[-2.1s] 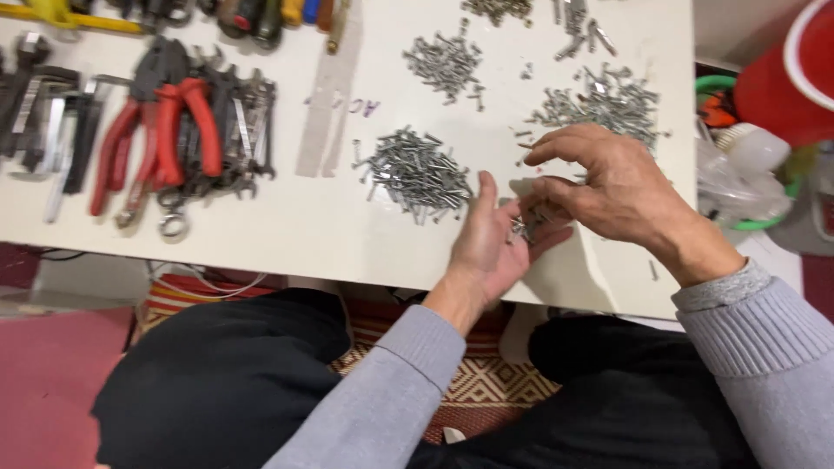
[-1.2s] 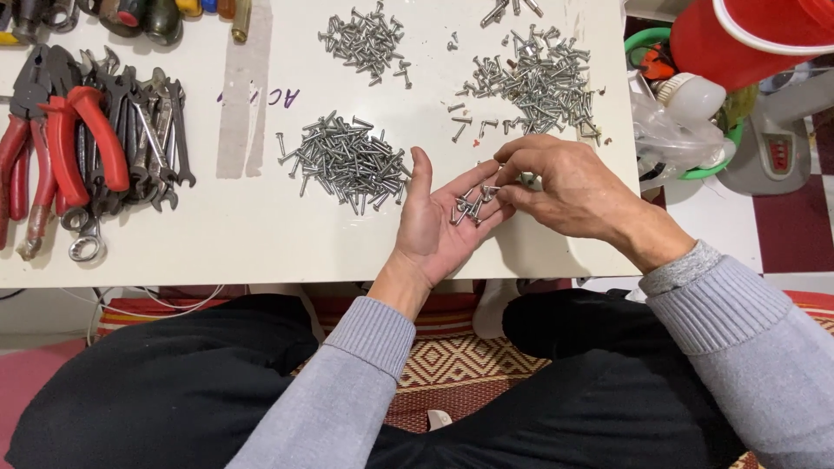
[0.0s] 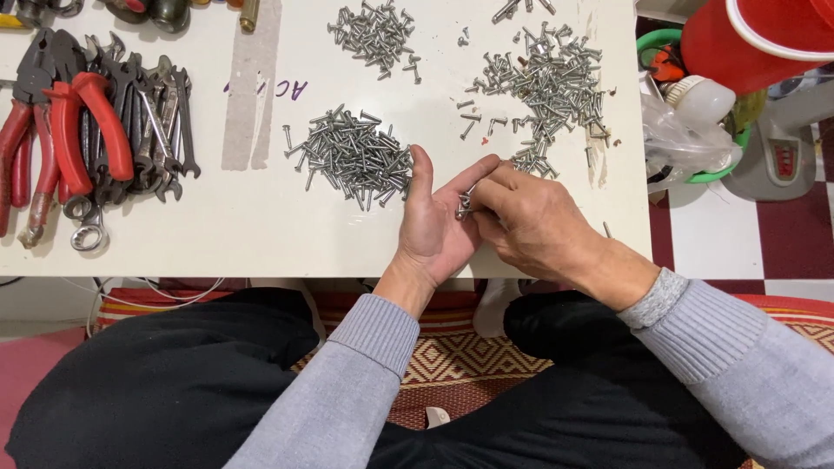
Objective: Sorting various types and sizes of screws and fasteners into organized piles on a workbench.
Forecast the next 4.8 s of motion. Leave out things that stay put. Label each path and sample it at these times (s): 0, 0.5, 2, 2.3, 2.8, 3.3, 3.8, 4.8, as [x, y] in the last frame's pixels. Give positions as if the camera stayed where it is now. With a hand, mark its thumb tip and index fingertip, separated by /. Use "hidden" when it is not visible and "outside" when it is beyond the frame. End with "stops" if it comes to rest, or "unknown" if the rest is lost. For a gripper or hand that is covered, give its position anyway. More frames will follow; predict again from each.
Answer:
left hand: [403, 151]/[494, 160] [405, 150]/[496, 159] [403, 150]/[496, 153] [402, 151]/[496, 157] [403, 151]/[497, 160] [400, 146]/[505, 156] [400, 152]/[495, 159] [448, 144]/[491, 148]
right hand: [480, 208]/[479, 211] [500, 195]/[499, 186] [488, 230]/[488, 211] [486, 220]/[492, 215] [495, 199]/[479, 196] [495, 186]/[487, 182] [486, 208]/[480, 201] [437, 156]/[442, 145]

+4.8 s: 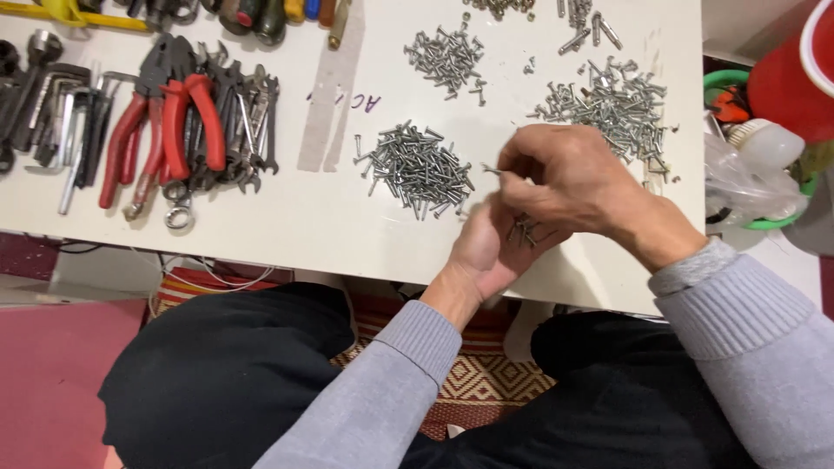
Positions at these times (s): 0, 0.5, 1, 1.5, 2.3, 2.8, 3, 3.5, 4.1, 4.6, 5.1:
handful of silver screws: [523, 231] [512, 207] [502, 176] [470, 158] [383, 125] [413, 125] [430, 131] [433, 137] [440, 148] [447, 159] [415, 146]
left hand: [510, 168]/[552, 175] [520, 167]/[550, 164] [476, 105]/[541, 130] [458, 59]/[516, 127] [352, 38]/[422, 89] [366, 24]/[452, 79] [386, 26]/[483, 81] [387, 23]/[493, 89] [403, 18]/[503, 108] [415, 29]/[523, 129] [361, 29]/[468, 92]
right hand: [500, 178]/[505, 168] [560, 119]/[545, 107] [535, 186]/[536, 147] [500, 147]/[496, 126] [466, 62]/[462, 60] [466, 126]/[465, 90] [449, 163]/[449, 129] [458, 132]/[456, 115] [470, 136]/[468, 125] [471, 135]/[460, 143] [493, 76]/[497, 61]

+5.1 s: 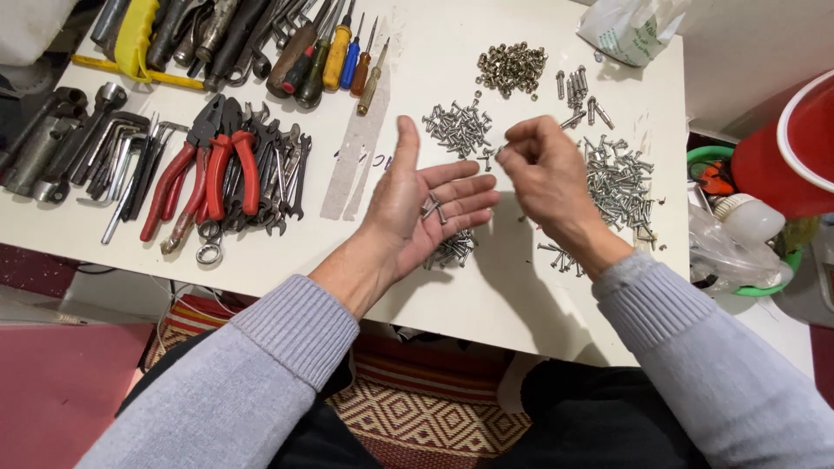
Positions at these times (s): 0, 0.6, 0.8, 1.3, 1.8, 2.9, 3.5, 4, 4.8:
handful of silver screws: [434, 210] [441, 204] [450, 210] [453, 212] [456, 210] [455, 214] [458, 216] [430, 190] hidden
left hand: [399, 118]/[481, 166] [401, 113]/[493, 156] [413, 111]/[506, 160] [416, 114]/[508, 163] [416, 116]/[510, 172] [424, 119]/[504, 176] [431, 127]/[503, 178] [393, 112]/[458, 152] [483, 139]/[487, 115]
right hand: [503, 152]/[507, 140] [481, 190]/[478, 169] [456, 228]/[451, 196] [461, 232]/[475, 215] [476, 215]/[477, 212] [464, 233]/[463, 196] [467, 223]/[478, 213] [471, 212]/[475, 204] [548, 194]/[547, 188]

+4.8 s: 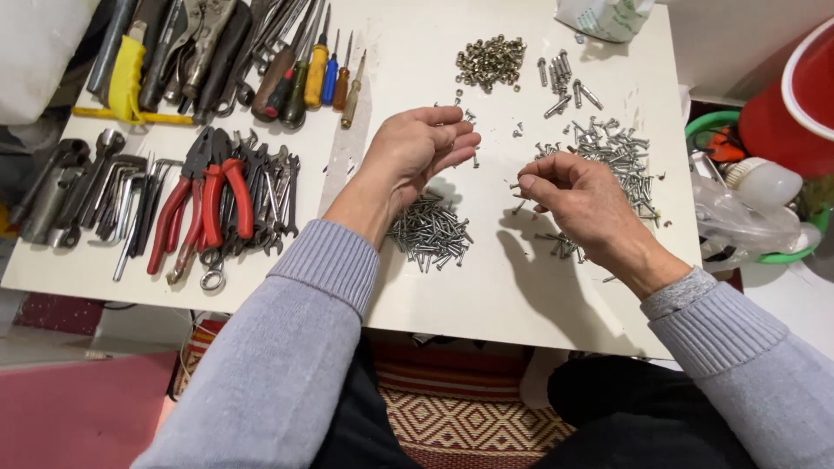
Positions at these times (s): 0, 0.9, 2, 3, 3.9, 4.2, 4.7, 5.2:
left hand: [451, 137]/[456, 113] [451, 82]/[442, 106] [456, 158]/[445, 143] [527, 194]/[528, 187] [547, 171]/[537, 174] [531, 175]/[530, 172] [497, 172]/[512, 185] [507, 171]/[524, 195]
right hand: [522, 183]/[521, 177] [557, 193]/[555, 198] [563, 207]/[558, 205] [566, 209]/[558, 199] [565, 210]/[565, 208] [562, 207]/[558, 206] [525, 213]/[527, 215] [540, 186]/[543, 188]

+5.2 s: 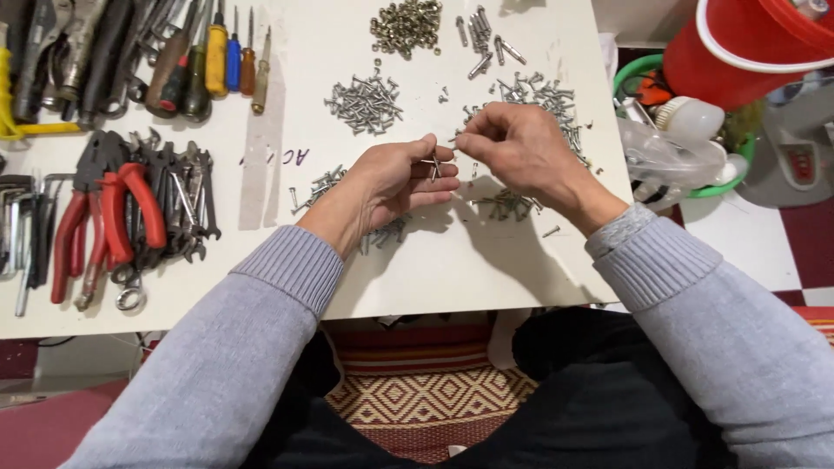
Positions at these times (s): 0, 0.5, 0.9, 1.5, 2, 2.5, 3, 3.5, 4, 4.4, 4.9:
small bunch of silver screws: [434, 168] [423, 202] [420, 221] [427, 225] [435, 229] [435, 231] [437, 231] [434, 231] [436, 231] [438, 227] [442, 224]
left hand: [430, 133]/[452, 156] [422, 160]/[445, 183] [411, 175]/[443, 206] [426, 189]/[448, 208] [441, 195]/[455, 215] [443, 195]/[455, 217] [444, 195]/[455, 218] [425, 180]/[455, 214] [419, 176]/[456, 212] [412, 170]/[458, 206] [416, 168]/[461, 206]
right hand: [461, 144]/[465, 146] [487, 202]/[491, 201] [486, 204]/[492, 200] [491, 185]/[486, 180] [513, 212]/[484, 200] [500, 218]/[493, 213] [498, 218]/[495, 213] [496, 210]/[502, 206] [488, 204]/[504, 199] [455, 220]/[459, 227] [450, 214]/[460, 222]

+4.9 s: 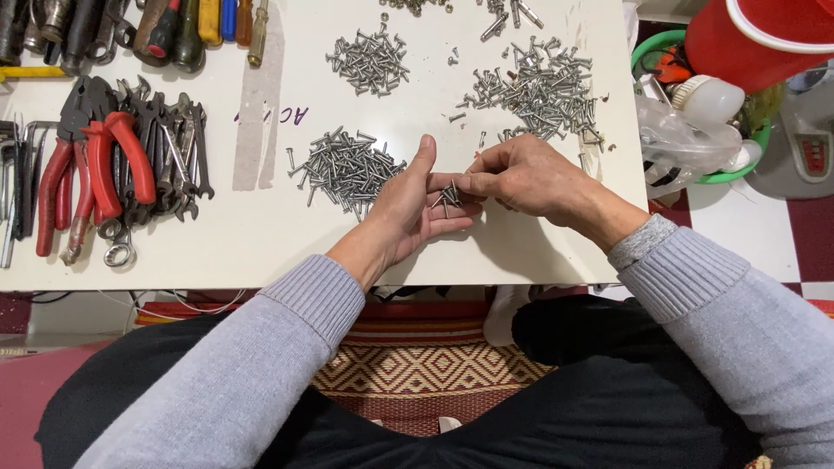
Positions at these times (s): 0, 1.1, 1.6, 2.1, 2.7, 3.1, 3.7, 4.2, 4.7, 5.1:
small bunch of silver screws: [447, 197] [453, 200] [451, 203] [454, 204] [360, 125] hidden hidden hidden hidden hidden
left hand: [423, 135]/[467, 179] [441, 146]/[470, 183] [436, 148]/[469, 185] [445, 148]/[471, 186] [376, 142]/[377, 129] [355, 131]/[378, 135] [362, 146]/[390, 137] [372, 102]/[345, 84] [362, 76]/[346, 61] [413, 90]/[414, 46]
right hand: [456, 185]/[467, 195] [462, 190]/[468, 187] [460, 197]/[468, 191] [461, 192]/[470, 189] [476, 169]/[481, 172] [506, 165]/[507, 176] [508, 173]/[508, 180] [515, 175]/[515, 178] stops

